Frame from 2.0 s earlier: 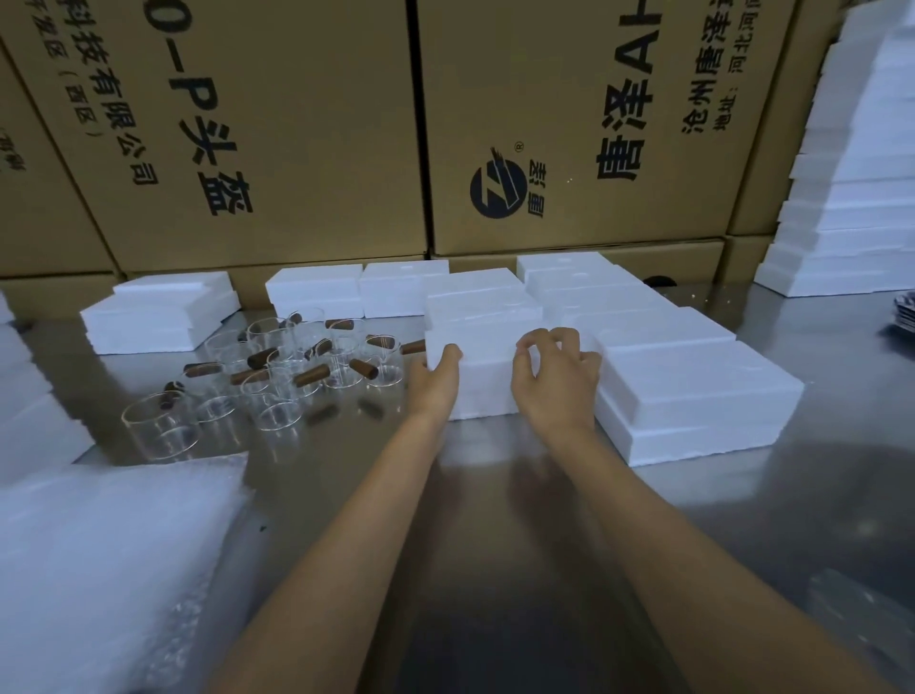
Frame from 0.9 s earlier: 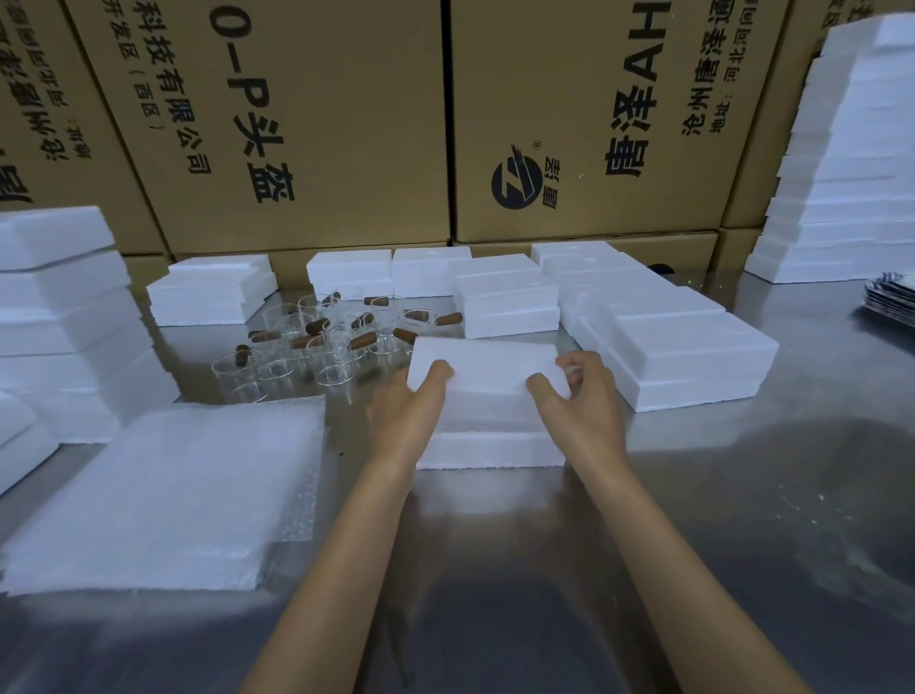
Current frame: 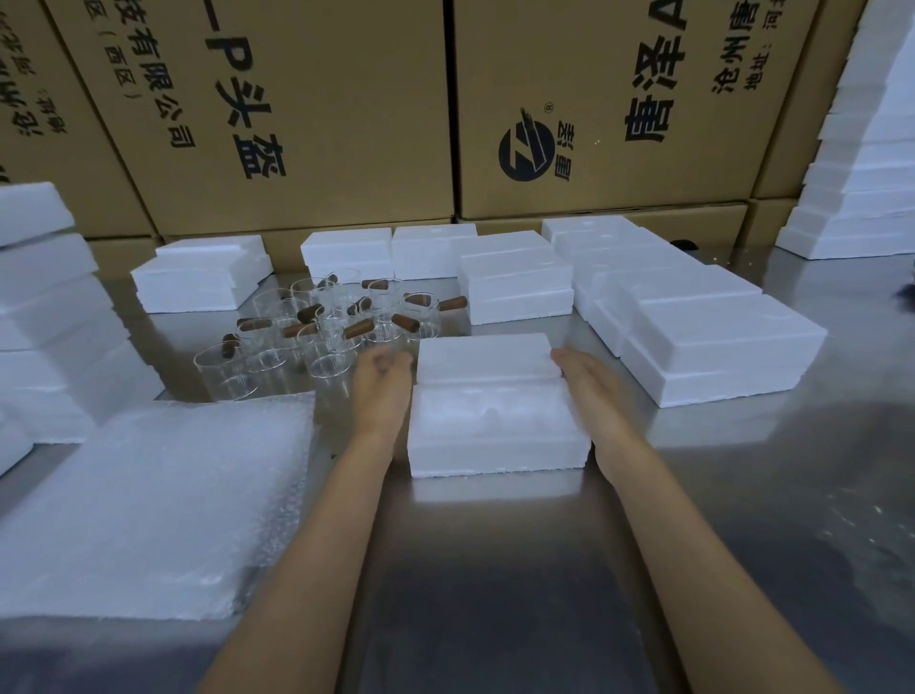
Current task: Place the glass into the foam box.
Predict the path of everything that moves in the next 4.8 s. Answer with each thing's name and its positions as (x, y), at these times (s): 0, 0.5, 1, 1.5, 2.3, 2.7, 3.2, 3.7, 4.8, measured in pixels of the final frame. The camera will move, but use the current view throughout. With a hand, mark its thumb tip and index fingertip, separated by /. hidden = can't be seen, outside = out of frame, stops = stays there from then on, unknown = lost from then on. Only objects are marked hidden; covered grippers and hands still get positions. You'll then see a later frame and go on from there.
glass cup with wooden handle: (329, 352) (330, 349) (361, 327) (449, 351) (500, 353) (496, 342) (488, 343) (482, 350) (503, 357)
left hand: (403, 353)/(395, 347) (348, 369)/(331, 343) (378, 323)/(358, 325) (453, 331)/(424, 332) (464, 400)/(454, 334) (493, 388)/(467, 336) (482, 378)/(454, 320) (492, 388)/(466, 318) (509, 415)/(476, 319)
right hand: (557, 354)/(547, 358) (562, 352)/(548, 362) (571, 357)/(557, 364) (434, 401)/(474, 350) (472, 371)/(513, 356) (519, 338)/(474, 369) (471, 361)/(512, 342) (506, 354)/(470, 380) (556, 354)/(547, 358)

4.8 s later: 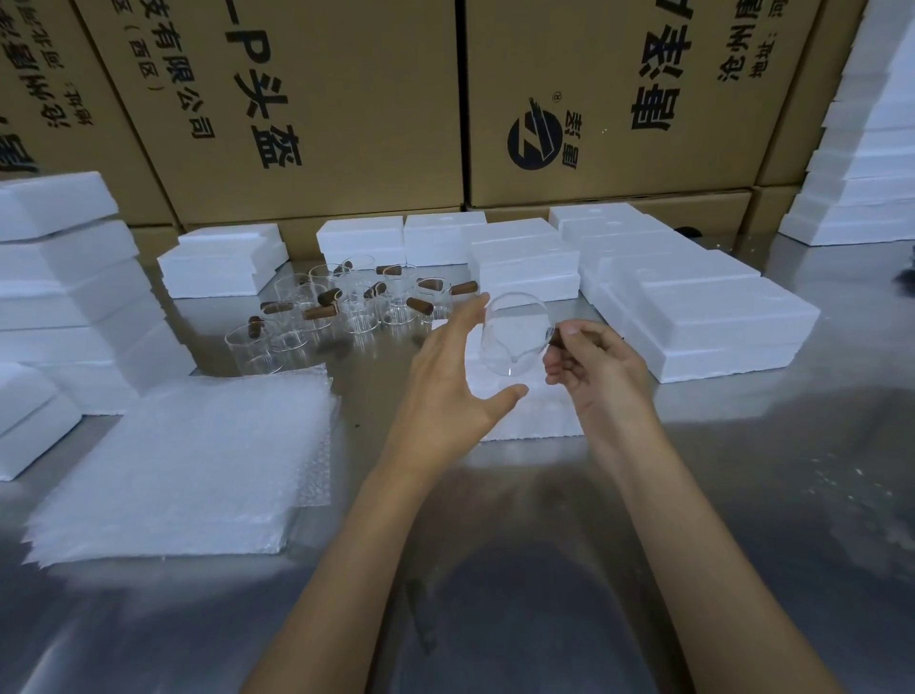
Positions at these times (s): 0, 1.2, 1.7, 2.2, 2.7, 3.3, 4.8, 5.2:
glass cup with wooden handle: (515, 333) (496, 329) (528, 309) (507, 309) (458, 353) (475, 364) (455, 327) (393, 310)
bubble wrap sheet: (190, 458) (190, 458) (173, 464) (341, 397) (374, 392) (438, 316) (535, 366) (443, 286)
left hand: (521, 385)/(491, 297) (521, 363)/(481, 297) (308, 396)/(284, 374) (345, 344)/(350, 351) (382, 333)/(391, 346) (488, 339)/(495, 344) (496, 340)/(446, 289) (412, 301)/(406, 280)
right hand: (565, 330)/(556, 333) (546, 323)/(529, 357) (544, 341)/(536, 349) (524, 346)/(512, 355) (487, 371)/(495, 383) (509, 351)/(500, 368) (480, 407)/(490, 401) (541, 359)/(533, 336)

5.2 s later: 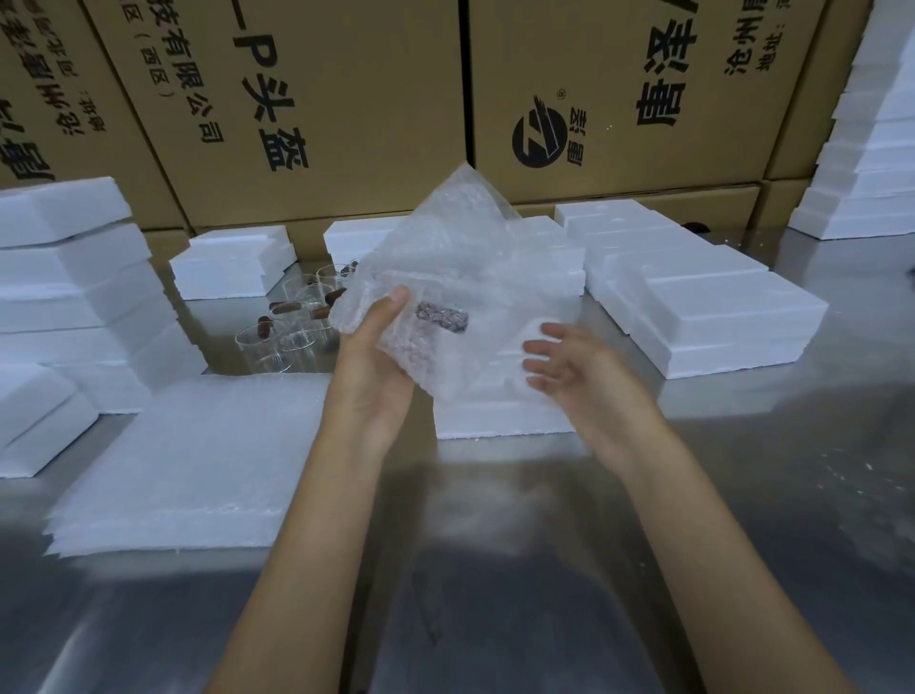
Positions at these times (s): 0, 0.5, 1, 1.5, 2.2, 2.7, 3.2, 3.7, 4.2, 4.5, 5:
glass cup with wooden handle: (397, 308) (495, 358) (500, 408) (493, 420) (485, 414) (498, 421) (499, 425) (490, 418) (471, 337) (469, 354) (469, 364)
bubble wrap sheet: (446, 283) (545, 326) (505, 364) (496, 377) (485, 409) (500, 418) (499, 425) (494, 417) (478, 334) (477, 351) (477, 363)
left hand: (416, 299)/(411, 278) (529, 391)/(502, 353) (531, 455)/(524, 389) (489, 399)/(491, 358) (477, 395)/(486, 367) (485, 399)/(486, 418) (478, 399)/(496, 412) (512, 399)/(491, 383) (492, 357)/(465, 289) (483, 368)/(451, 316) (487, 372)/(456, 330)
right hand: (545, 355)/(537, 332) (552, 350)/(558, 348) (536, 393)/(529, 384) (505, 387)/(504, 360) (502, 396)/(486, 396) (540, 372)/(516, 395) (522, 386)/(517, 415) (571, 383)/(588, 407) (548, 328)/(547, 321) (539, 368)/(535, 330) (533, 376)/(531, 344)

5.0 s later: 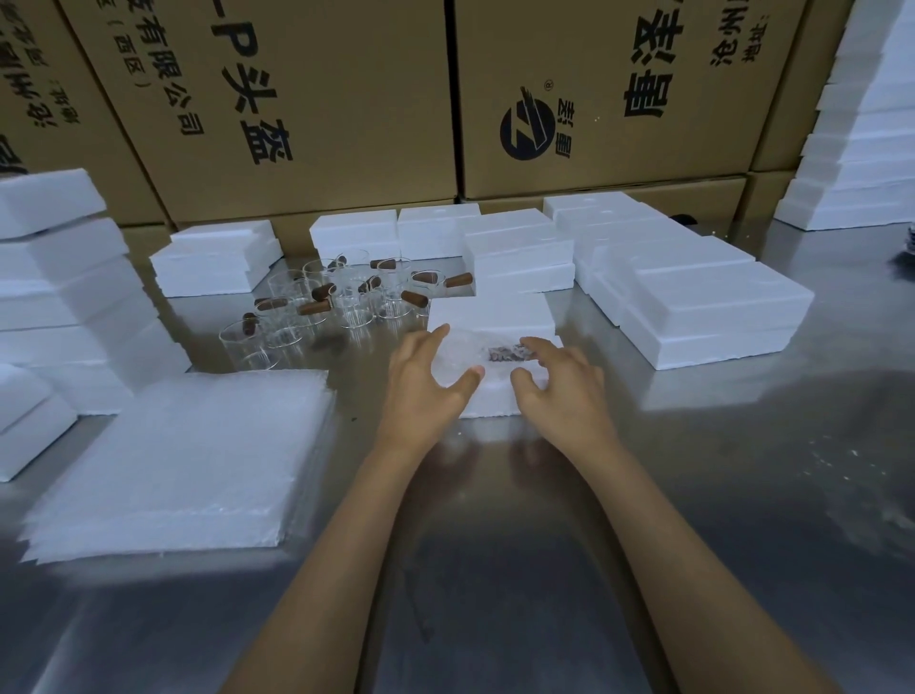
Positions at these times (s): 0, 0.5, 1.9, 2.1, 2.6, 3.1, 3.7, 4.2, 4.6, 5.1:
white foam box lid: (490, 312) (490, 312) (500, 348) (500, 347) (498, 346) (501, 346) (323, 331) (44, 329) outside outside
white foam box base: (493, 388) (493, 388) (493, 388) (493, 388) (500, 394) (501, 401) (302, 409) (108, 407) outside outside
left hand: (477, 366)/(446, 324) (417, 313)/(445, 320) (440, 343)/(434, 316) (442, 341)/(438, 315) (433, 337)/(427, 314) (433, 333)/(442, 325) (256, 287)/(253, 287) outside outside outside
right hand: (523, 368)/(522, 337) (568, 307)/(538, 320) (567, 328)/(566, 320) (568, 328)/(567, 319) (566, 327)/(565, 325) (564, 329)/(545, 351) (378, 322)/(380, 332) (86, 328)/(110, 344) outside/(1, 351) outside

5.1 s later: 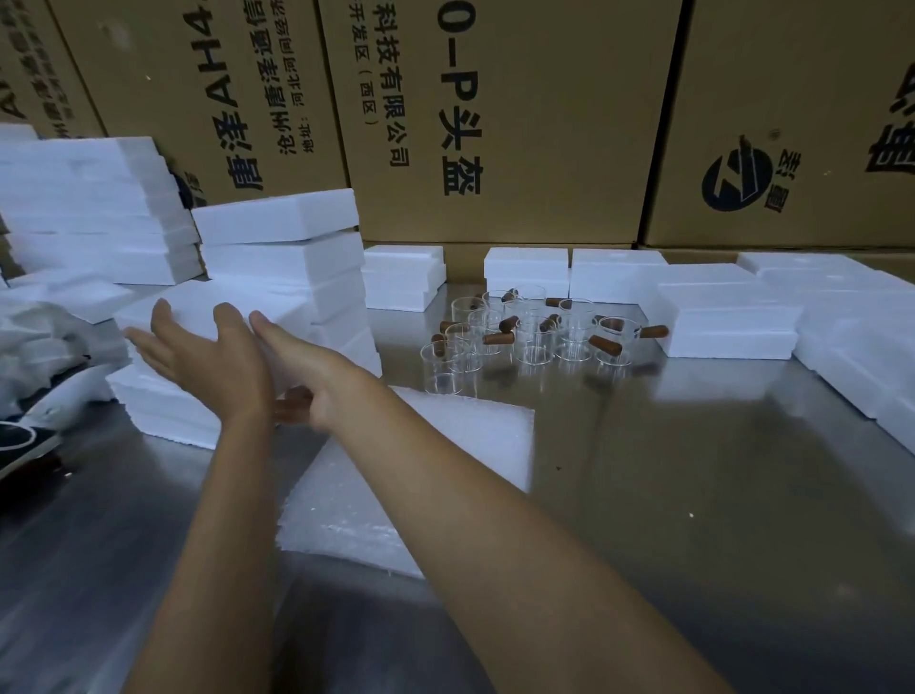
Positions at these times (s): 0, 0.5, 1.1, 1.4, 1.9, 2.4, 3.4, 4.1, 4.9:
white foam box lid: (212, 318) (224, 316) (399, 343) stops
white foam box base: (200, 372) (207, 371) (363, 382) stops
white foam box lid: (729, 305) (729, 305) (729, 305) (729, 305) (729, 305) (732, 307) (737, 307) (774, 337) (882, 428)
white foam box base: (729, 343) (729, 343) (729, 343) (729, 343) (729, 343) (732, 340) (742, 338) (785, 376) outside
left hand: (219, 313)/(163, 301) (241, 325)/(186, 300) (485, 323)/(467, 284) (678, 388)/(658, 365) (690, 350)/(655, 322) (671, 343)/(662, 326) (658, 349)/(647, 323) (690, 388)/(684, 352) (684, 408)/(677, 423)
right hand: (244, 310)/(264, 360) (274, 321)/(272, 366) (484, 349)/(465, 354) (691, 408)/(676, 405) (772, 355)/(799, 346) (756, 352)/(792, 340) (750, 352)/(805, 330) (794, 389)/(814, 362) outside/(891, 455)

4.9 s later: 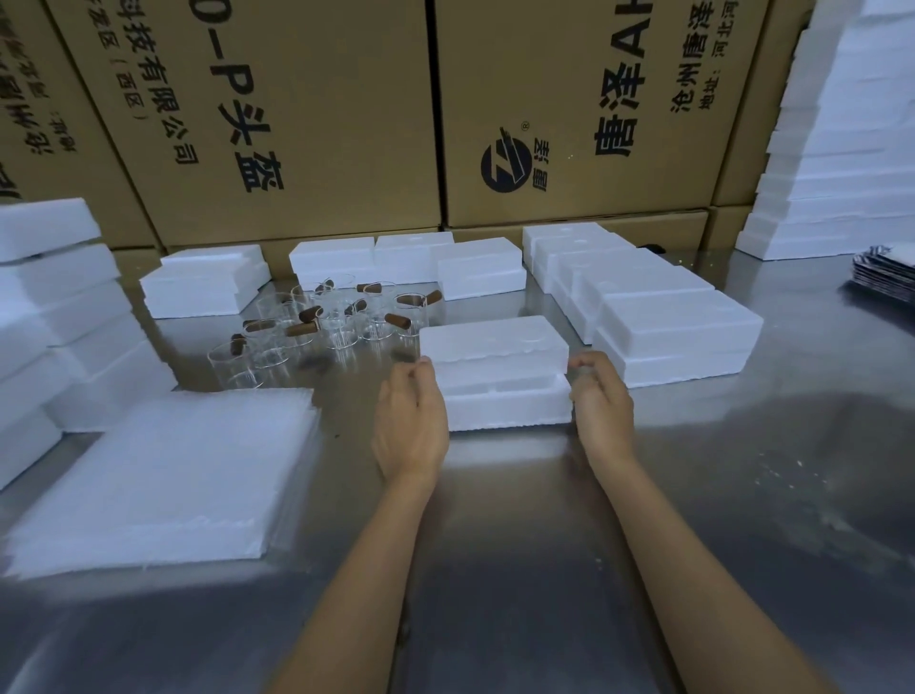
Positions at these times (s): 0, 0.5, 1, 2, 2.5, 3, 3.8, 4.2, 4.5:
white foam box lid: (493, 352) (487, 319) (471, 333) (495, 332) stops
white foam box base: (503, 403) (500, 382) stops
glass cup with wooden handle: (375, 321) (375, 321) (375, 321) (375, 321) (373, 329) (359, 338) (445, 350) (466, 351) (481, 352)
left hand: (415, 364)/(426, 377) (405, 338)/(411, 328) (409, 355)/(423, 343) (364, 348)/(362, 301) (379, 335)/(370, 325) (372, 340)/(358, 339) (463, 337)/(437, 333) (464, 354)/(455, 338) (477, 355)/(463, 337)
right hand: (581, 383)/(565, 372) (585, 349)/(547, 340) (569, 347)/(536, 368) (548, 354)/(539, 358) (551, 350)/(541, 361) (548, 354)/(545, 347) (434, 401)/(470, 352) (439, 389)/(485, 350) (452, 381)/(500, 348)

